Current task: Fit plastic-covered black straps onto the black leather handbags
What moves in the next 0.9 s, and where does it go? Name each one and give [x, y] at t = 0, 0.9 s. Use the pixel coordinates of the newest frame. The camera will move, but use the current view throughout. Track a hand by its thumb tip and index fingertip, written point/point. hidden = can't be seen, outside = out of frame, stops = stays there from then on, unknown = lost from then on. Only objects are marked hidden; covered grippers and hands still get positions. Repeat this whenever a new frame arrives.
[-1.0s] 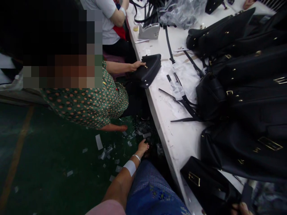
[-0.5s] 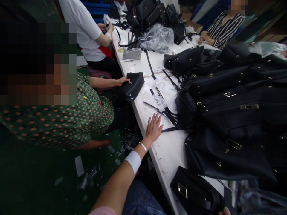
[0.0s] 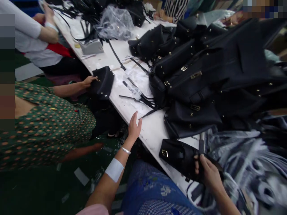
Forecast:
black leather strap: [201, 148] [201, 155]
left hand: [140, 119]/[136, 111] [141, 157]/[141, 156]

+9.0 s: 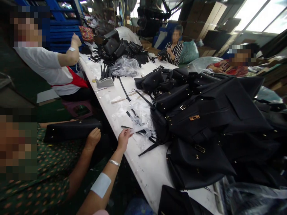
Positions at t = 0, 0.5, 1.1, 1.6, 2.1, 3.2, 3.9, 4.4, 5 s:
black leather strap: hidden hidden [178, 171] [176, 169] [181, 180] hidden [163, 133] [168, 144] [159, 155]
small clear plastic packet: hidden [147, 137] [148, 127] [148, 149] [153, 155] [158, 156] stops
left hand: [130, 129]/[132, 130] [146, 124]/[146, 124] [136, 119]/[139, 122] [148, 130]/[151, 134] [147, 156]/[144, 145] [149, 116]/[151, 118] [131, 136]/[133, 136] [124, 186]/[126, 175] [144, 163]/[151, 159]

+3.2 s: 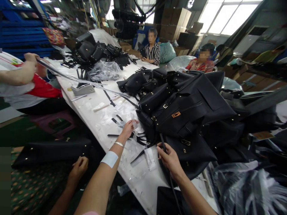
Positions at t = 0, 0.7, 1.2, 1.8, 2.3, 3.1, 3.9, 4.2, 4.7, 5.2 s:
black leather strap: hidden [151, 134] [157, 145] [150, 158] [140, 171] [151, 184] outside [138, 205] outside [166, 206]
long clear plastic sleeve: hidden hidden hidden [143, 166] [130, 196] [144, 181] outside [127, 203] outside outside
left hand: [135, 120]/[137, 121] [118, 145]/[120, 145] [118, 202]/[119, 188] [136, 170]/[142, 164] [129, 203]/[134, 195] unknown

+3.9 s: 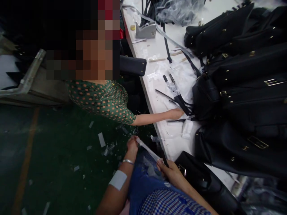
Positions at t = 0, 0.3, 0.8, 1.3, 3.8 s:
black leather strap: [165, 161] [176, 148] [175, 160] [200, 166] [191, 159]
long clear plastic sleeve: [149, 152] [158, 142] [151, 151] [146, 152] [209, 96]
left hand: [135, 133]/[137, 135] [142, 139]/[142, 138] [146, 136]/[147, 139] [147, 143]/[144, 147] [177, 103]/[176, 104]
right hand: [158, 159]/[161, 171] [168, 148]/[168, 160] [167, 157]/[169, 165] [192, 162]/[186, 158] [178, 152]/[177, 145]

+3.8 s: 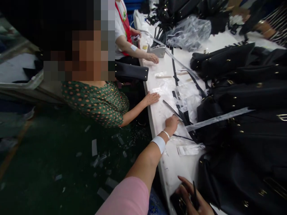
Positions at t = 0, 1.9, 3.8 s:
black leather strap: [195, 196] [190, 140] hidden
left hand: [180, 122]/[179, 122] [149, 135]/[149, 134] [156, 152]/[157, 150]
right hand: [179, 184]/[178, 173] [183, 142]/[186, 136] unknown

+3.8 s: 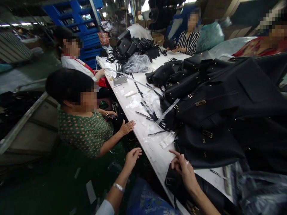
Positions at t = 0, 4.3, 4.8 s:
left hand: [139, 149]/[141, 148] [133, 123]/[134, 122] [134, 122]/[137, 121]

